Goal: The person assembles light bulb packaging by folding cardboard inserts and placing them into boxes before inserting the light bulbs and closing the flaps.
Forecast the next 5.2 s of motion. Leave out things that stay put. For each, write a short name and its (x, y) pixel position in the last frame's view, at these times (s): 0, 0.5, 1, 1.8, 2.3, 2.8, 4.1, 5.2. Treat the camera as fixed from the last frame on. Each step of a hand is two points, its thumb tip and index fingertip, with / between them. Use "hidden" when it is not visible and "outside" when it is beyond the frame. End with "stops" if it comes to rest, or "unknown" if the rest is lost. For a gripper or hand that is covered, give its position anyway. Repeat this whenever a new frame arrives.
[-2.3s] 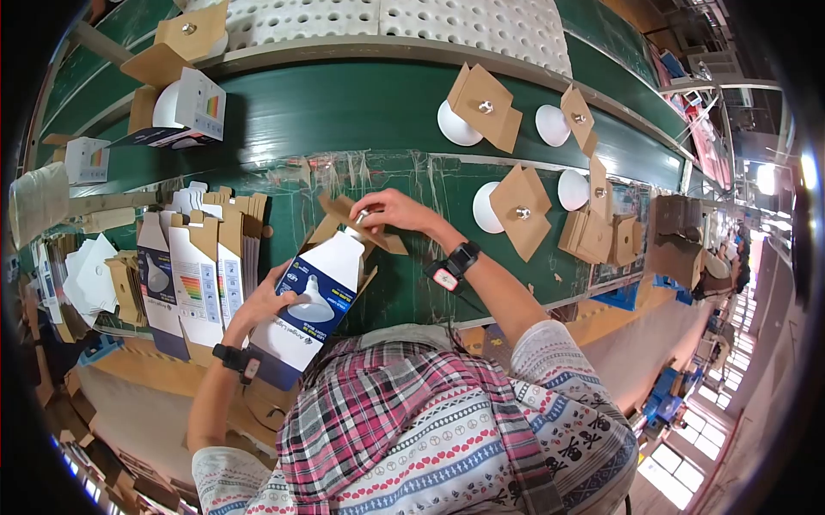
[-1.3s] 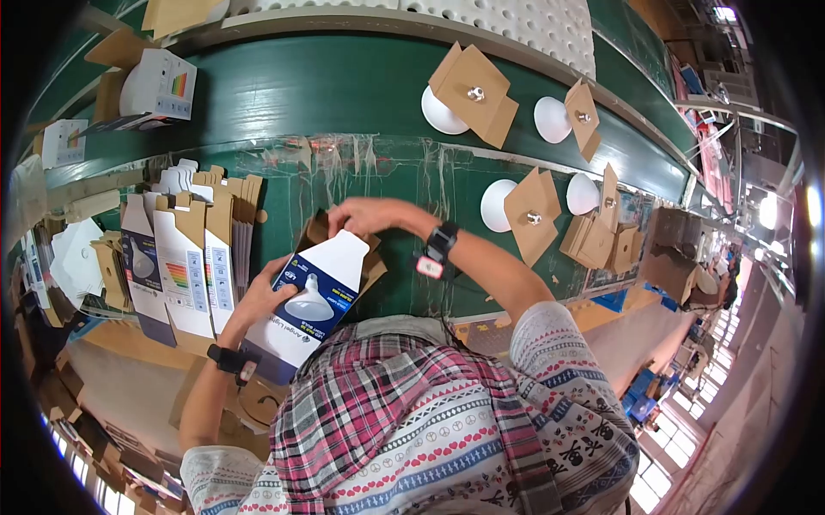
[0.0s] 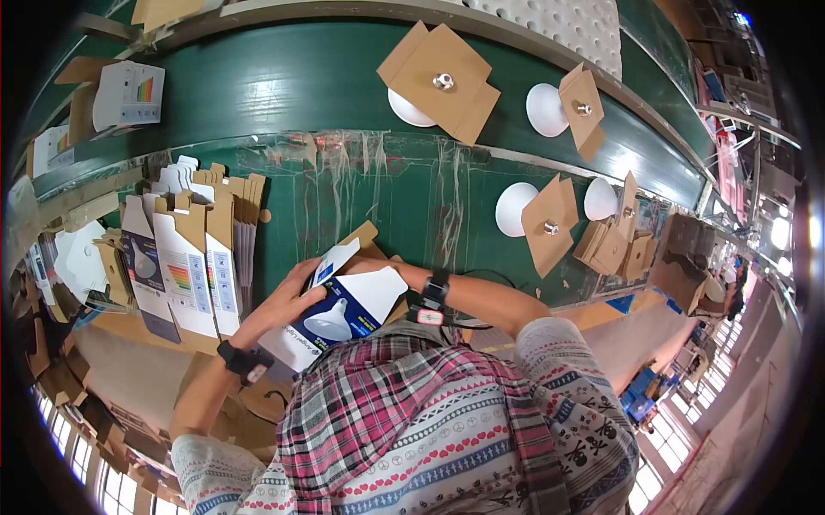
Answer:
blue and white light bulb box: (329, 315) (317, 317) (308, 325) (313, 306) (300, 327) (305, 318) (342, 290) (562, 97)
white bulb with cardboard insert: (436, 85) (436, 85) (436, 85) (436, 85) (436, 85) (436, 85) (436, 85) (196, 94)
left hand: (322, 292)/(315, 260) (295, 292)/(296, 265) (272, 276)/(273, 253) (292, 233)/(297, 229) (298, 239)/(300, 246) (296, 235)/(293, 246) (287, 245)/(300, 226) (198, 92)/(189, 83)
right hand: (361, 293)/(348, 282) (379, 252)/(377, 241) (359, 276)/(346, 263) (333, 235)/(328, 214) (321, 283)/(328, 253) (320, 288)/(325, 268) (390, 299)/(349, 296) (554, 142)/(572, 105)

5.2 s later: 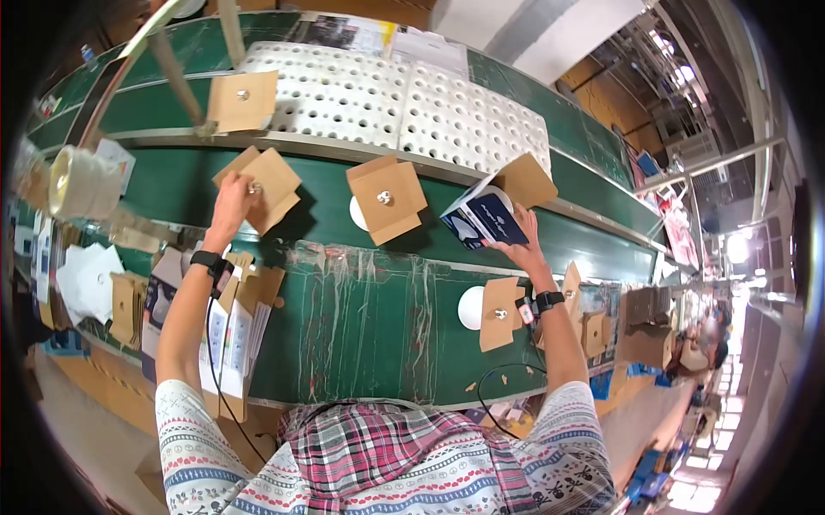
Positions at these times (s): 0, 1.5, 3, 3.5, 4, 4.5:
blue and white light bulb box: (492, 212) (400, 185) stops
blue and white light bulb box: (187, 315) (187, 315) (293, 387) (308, 388) stops
white bulb with cardboard insert: (258, 191) (411, 326) stops
white bulb with cardboard insert: (383, 201) (383, 201) (383, 201) (383, 201) (274, 179) (369, 255)
left hand: (253, 191)/(248, 181) (315, 348)/(316, 341) (294, 403)/(287, 367) (310, 379)/(291, 346) (305, 378)/(292, 345) (300, 377)/(289, 346)
right hand: (494, 247)/(503, 218) (437, 401)/(432, 393) (354, 361)/(341, 356) (378, 357)/(373, 355) (254, 188)/(257, 176) (382, 264)/(377, 254)

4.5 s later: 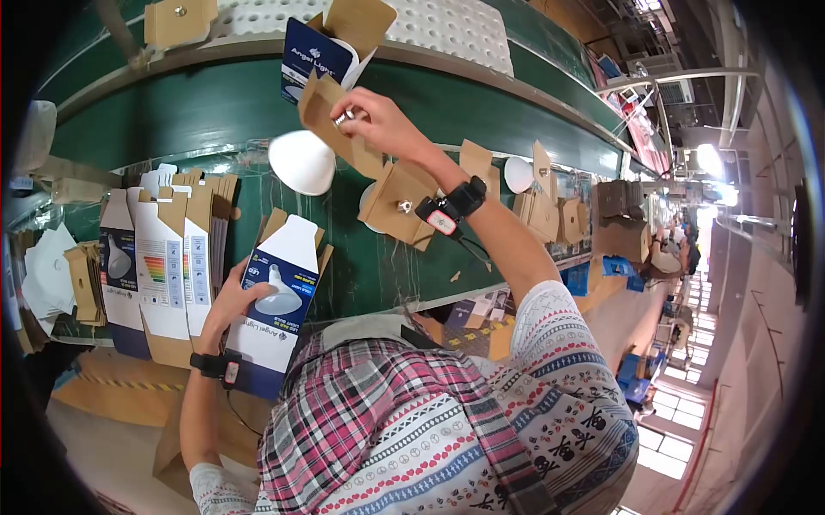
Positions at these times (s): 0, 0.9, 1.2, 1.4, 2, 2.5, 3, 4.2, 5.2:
blue and white light bulb box: (275, 303) (262, 316) (271, 316) (269, 313) (269, 311) (273, 308) (276, 314) (270, 315) (268, 324)
white bulb with cardboard insert: (326, 139) (299, 214) (295, 228) (289, 226) hidden hidden hidden hidden hidden
left hand: (270, 288)/(253, 260) (254, 291)/(244, 269) (259, 291)/(247, 271) (259, 289)/(246, 272) (259, 289)/(249, 273) (263, 291)/(254, 273) (272, 304)/(262, 279) (252, 270)/(252, 249) (256, 255)/(256, 277)
right hand: (343, 127)/(337, 118) (306, 198)/(300, 199) (298, 232)/(292, 233) (297, 231)/(291, 233) (289, 258)/(286, 262) (303, 257)/(294, 266) (305, 280)/(294, 288) (298, 264)/(288, 269) (279, 304)/(278, 285)

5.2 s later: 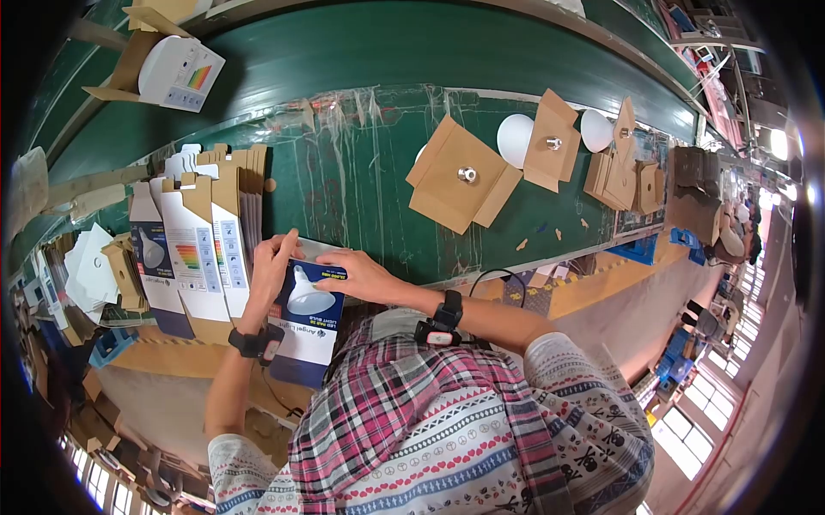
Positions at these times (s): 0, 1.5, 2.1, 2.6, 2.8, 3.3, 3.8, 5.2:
blue and white light bulb box: (307, 312) (271, 249) (196, 151) (257, 35) outside (275, 17) stops
blue and white light bulb box: (174, 260) (174, 260) (174, 260) (170, 264) (166, 281) (218, 325) (287, 323) (331, 298)
white bulb with cardboard insert: (462, 175) (462, 175) (462, 175) (462, 175) (462, 175) (462, 175) (462, 175) (422, 144)
white bulb with cardboard insert: hidden (270, 248) (183, 111) outside outside (269, 13) stops
left hand: (292, 233)/(296, 254) (224, 183)/(237, 173) (159, 240)/(130, 239) (144, 254)/(131, 254) (131, 273)/(127, 260) (191, 300)/(168, 278) (257, 325)/(245, 311) (324, 284)/(306, 246)
right hand: (320, 289)/(319, 263) (357, 332)/(298, 270) (286, 132)/(261, 112) (313, 22)/(291, 0) outside (348, 176)/(308, 148) (343, 252)/(330, 231) (443, 158)/(446, 138)

